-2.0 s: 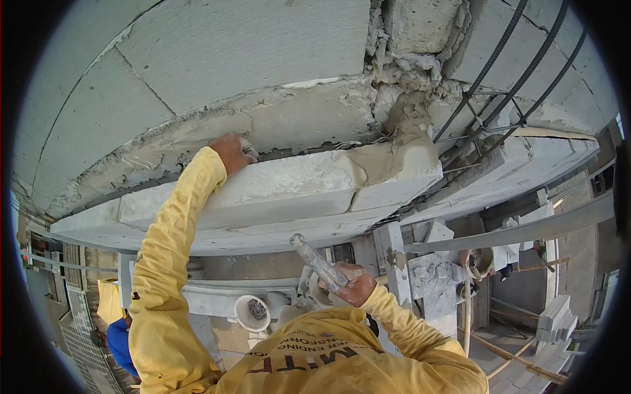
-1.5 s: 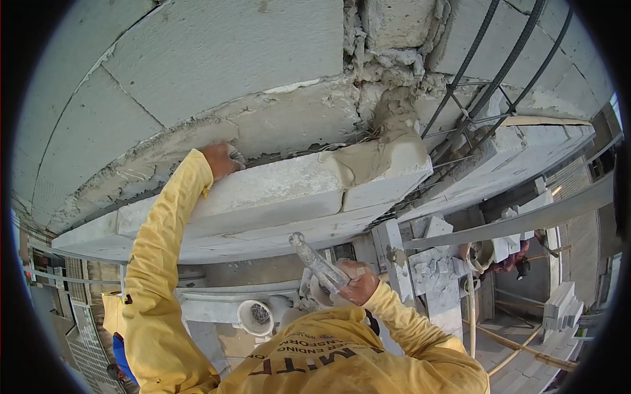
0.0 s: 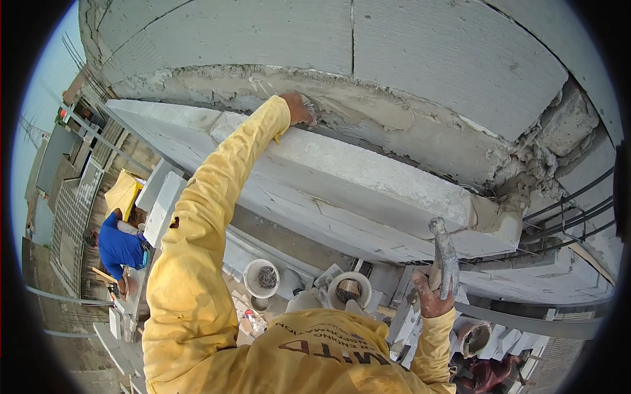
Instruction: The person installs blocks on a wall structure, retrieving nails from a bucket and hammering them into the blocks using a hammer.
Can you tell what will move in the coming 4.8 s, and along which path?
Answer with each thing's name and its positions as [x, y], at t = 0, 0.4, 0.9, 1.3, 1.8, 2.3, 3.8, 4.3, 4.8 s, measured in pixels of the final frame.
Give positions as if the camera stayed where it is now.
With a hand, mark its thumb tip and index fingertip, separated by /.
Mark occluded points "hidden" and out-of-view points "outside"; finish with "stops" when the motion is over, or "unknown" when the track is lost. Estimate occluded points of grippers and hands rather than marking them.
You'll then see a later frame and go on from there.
claw hammer with wooden handle: [441, 264] [433, 261] [391, 211] [329, 146] [325, 150] [329, 136] [335, 143] [325, 137] [333, 132]
left hand: [312, 124]/[294, 108] [315, 124]/[302, 121] [317, 121]/[313, 120] [314, 119]/[311, 121] [314, 122]/[314, 119] [312, 122]/[314, 121] [321, 127]/[307, 121] [324, 124]/[311, 126] [321, 123]/[312, 127]
right hand: [415, 275]/[422, 272] [407, 271]/[415, 268] [399, 238]/[409, 215] [360, 156]/[361, 136] [364, 149]/[358, 132] [366, 137]/[359, 127] [368, 152]/[370, 132] [365, 142]/[360, 131] [369, 137]/[362, 127]

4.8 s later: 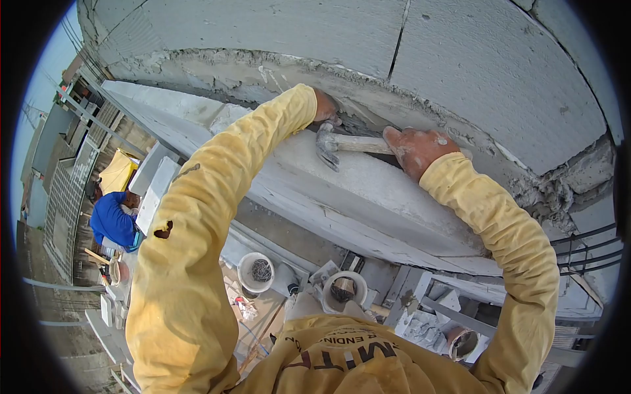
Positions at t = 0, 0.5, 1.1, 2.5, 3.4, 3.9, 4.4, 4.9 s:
claw hammer with wooden handle: [359, 144] [355, 160] [350, 154] [360, 144] [513, 145] [573, 203] [491, 304] [379, 300]
left hand: [339, 126]/[328, 128] [343, 123]/[327, 129] [340, 123]/[328, 125] [339, 124]/[326, 124] [339, 127]/[331, 130] [347, 108]/[335, 115] [274, 121]/[289, 136] [260, 319]/[269, 328]
right hand: [400, 154]/[393, 141] [410, 167]/[397, 146] [399, 161]/[387, 143] [407, 152]/[396, 134] [502, 183]/[508, 166] [527, 227]/[530, 221] [454, 312]/[458, 305] [381, 313]/[384, 308]

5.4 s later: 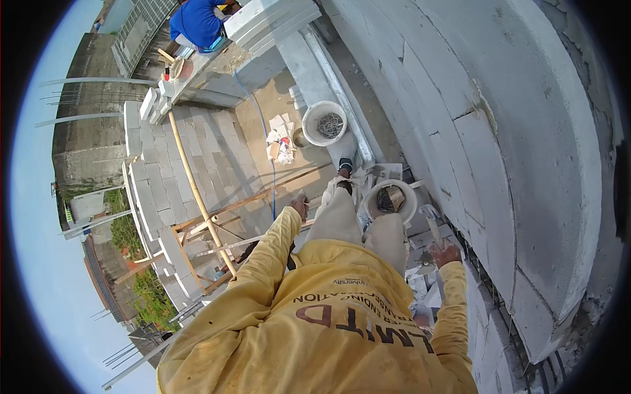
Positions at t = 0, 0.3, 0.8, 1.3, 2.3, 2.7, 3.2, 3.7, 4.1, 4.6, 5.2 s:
claw hammer with wooden handle: [434, 229] [424, 243] [393, 213] [371, 187] [366, 186] [369, 188] [368, 187] [376, 119] [383, 144] [490, 3] outside
long steel nail: hidden hidden hidden hidden hidden [318, 120] [326, 115] [332, 112] hidden hidden hidden
long steel nail: hidden hidden hidden hidden hidden hidden hidden [349, 118] [366, 145] [413, 20] hidden
left hand: [303, 189]/[309, 203] [315, 177]/[313, 185] [330, 133]/[321, 132] [340, 118]/[330, 116] [327, 115]/[325, 118] [322, 118]/[321, 121] [330, 113]/[330, 116] [335, 112]/[341, 115] [352, 144]/[359, 150] [312, 152]/[316, 157] [313, 148]/[311, 159]
right hand: [431, 246]/[441, 241] [416, 258]/[425, 260] [381, 221]/[382, 224] [361, 191]/[363, 195] [356, 190]/[359, 194] [360, 193]/[361, 197] [359, 193]/[360, 196] [359, 129]/[364, 129] [365, 163]/[369, 160] [430, 41]/[447, 52] outside

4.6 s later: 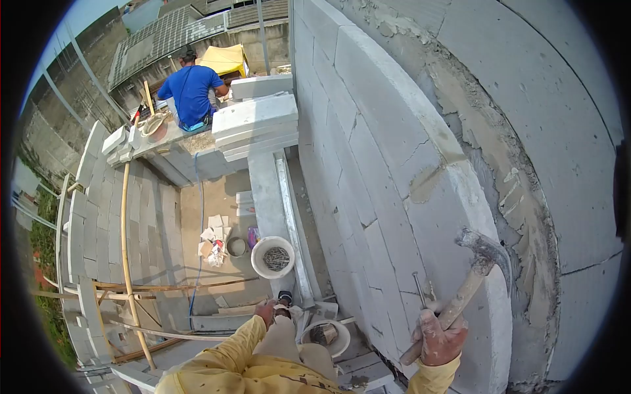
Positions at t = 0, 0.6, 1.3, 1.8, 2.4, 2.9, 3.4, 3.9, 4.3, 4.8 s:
claw hammer with wooden handle: [467, 290] [392, 77] hidden hidden hidden hidden hidden [427, 46] [339, 25] [356, 22]
white bucket of nails: [273, 258] [273, 258] [274, 248] [250, 231] [245, 177] [258, 150] [261, 131] stops
long steel nail: hidden hidden hidden hidden hidden hidden hidden [320, 13] [349, 24] [355, 14]
long steel nail: [419, 289] hidden hidden hidden hidden hidden hidden [429, 49] [354, 22] [348, 34]
left hand: [275, 300]/[276, 304] [262, 281]/[257, 290] [269, 267]/[269, 273] [249, 251]/[251, 256] [242, 193]/[244, 198] [256, 170]/[259, 171] [262, 166]/[263, 168] [324, 12]/[326, 18] [342, 21]/[343, 31] [357, 13]/[355, 18]
right hand: [426, 314]/[430, 312] [413, 189]/[423, 189] [385, 207]/[393, 207] [395, 198]/[404, 199] [388, 165]/[397, 166] [384, 138]/[391, 138] [452, 81]/[462, 83] [434, 49]/[439, 40] [360, 27]/[361, 18] [354, 25]/[362, 19]

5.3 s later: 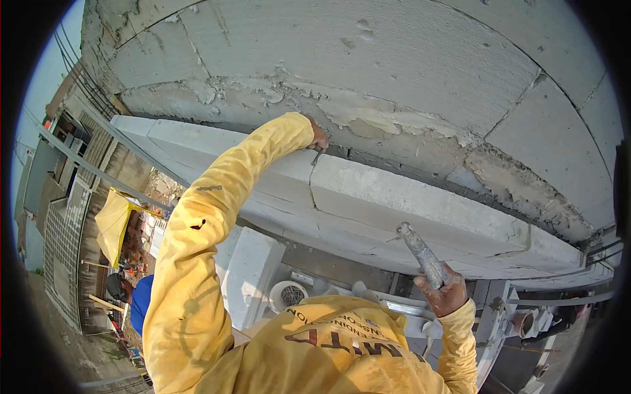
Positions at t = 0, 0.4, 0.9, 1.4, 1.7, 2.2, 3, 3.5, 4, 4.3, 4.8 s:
claw hammer with wooden handle: [427, 260] [362, 229] [340, 186] [336, 180] [340, 175] [310, 232] [313, 235] [338, 173] [308, 222] [309, 206] [340, 174]
right hand: [420, 282]/[424, 270] [396, 247]/[400, 223] [376, 195]/[375, 175] [373, 180]/[372, 171] [377, 177]/[376, 168] [354, 208]/[347, 195] [359, 199]/[353, 188] [375, 175]/[374, 165] [363, 197]/[356, 186] [360, 187]/[352, 176] [382, 185]/[377, 168]

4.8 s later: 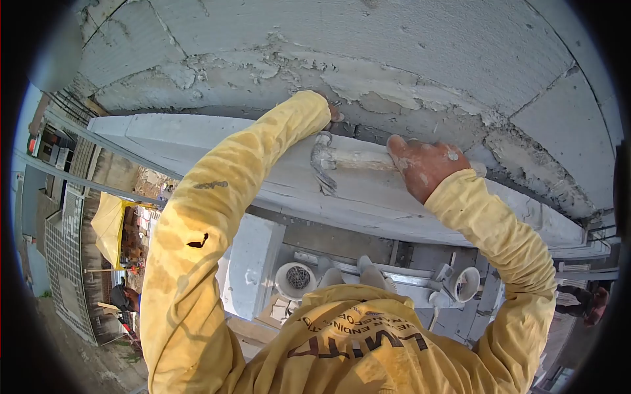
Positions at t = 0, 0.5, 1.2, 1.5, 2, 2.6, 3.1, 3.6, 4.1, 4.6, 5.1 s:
claw hammer with wooden handle: [358, 161] [510, 233] [519, 236] [523, 281] [508, 273] [484, 267] [497, 220] [495, 205] [494, 204] [497, 212] [493, 205]
long steel nail: hidden hidden [475, 244] [503, 239] [467, 174] [466, 169] [460, 169] [464, 168] stops
left hand: [341, 121]/[327, 122] [358, 93]/[339, 118] [472, 232]/[458, 241] [500, 242]/[496, 248] [477, 163]/[467, 160] [475, 167]/[467, 170] [467, 162]/[462, 165] [470, 162]/[468, 163] [469, 163]/[463, 165] [470, 165]/[463, 165] [476, 166]/[468, 166]
right hand: [408, 172]/[401, 153] [467, 246]/[469, 238] [491, 249]/[489, 245] [499, 268]/[502, 265] [489, 281]/[482, 282] [475, 290]/[471, 281] [511, 238]/[519, 222] [516, 219]/[519, 201] [516, 217]/[519, 197] [523, 219]/[524, 210] [523, 212]/[520, 199]

